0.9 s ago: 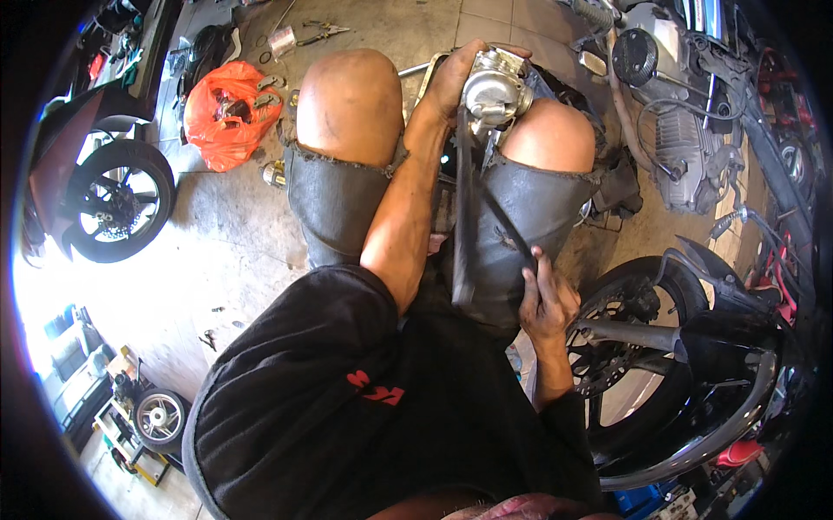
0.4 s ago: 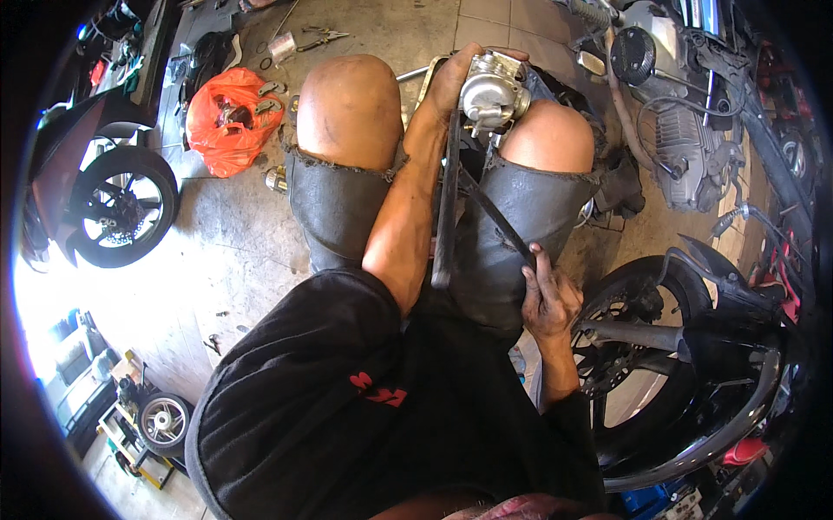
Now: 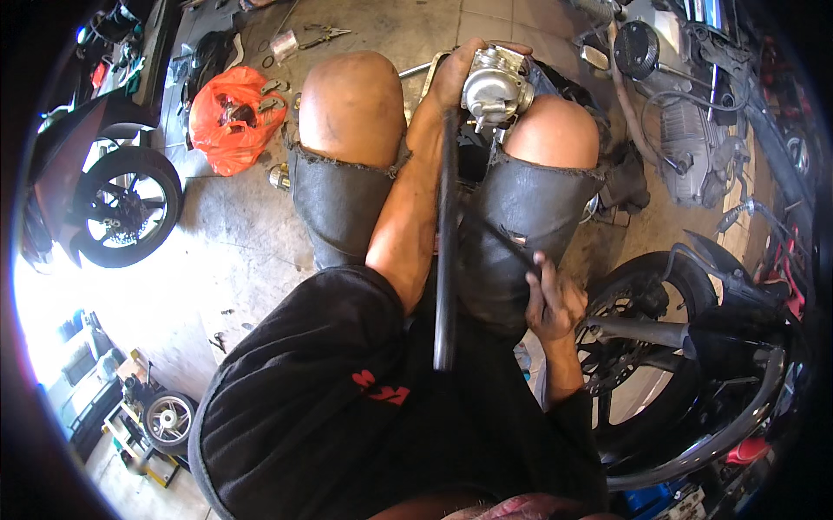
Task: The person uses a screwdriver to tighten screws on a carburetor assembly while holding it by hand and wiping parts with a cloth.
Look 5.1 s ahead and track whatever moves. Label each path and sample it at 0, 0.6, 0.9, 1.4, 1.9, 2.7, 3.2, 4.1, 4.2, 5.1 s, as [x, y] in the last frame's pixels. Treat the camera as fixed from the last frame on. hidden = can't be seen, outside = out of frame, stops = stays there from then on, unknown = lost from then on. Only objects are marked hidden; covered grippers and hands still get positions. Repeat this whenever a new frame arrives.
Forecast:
black T-handle wrench: [475, 217] [482, 215] [485, 204] [473, 224] [481, 214] [478, 210] [484, 192] [473, 232] [477, 219] [483, 193]

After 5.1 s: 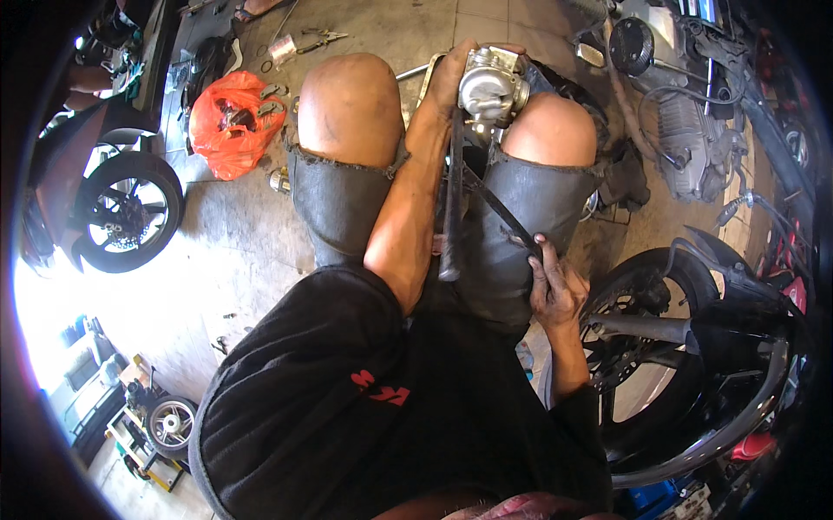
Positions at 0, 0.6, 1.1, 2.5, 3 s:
black T-handle wrench: [483, 192] [483, 193] [466, 247] [488, 203] [490, 192]

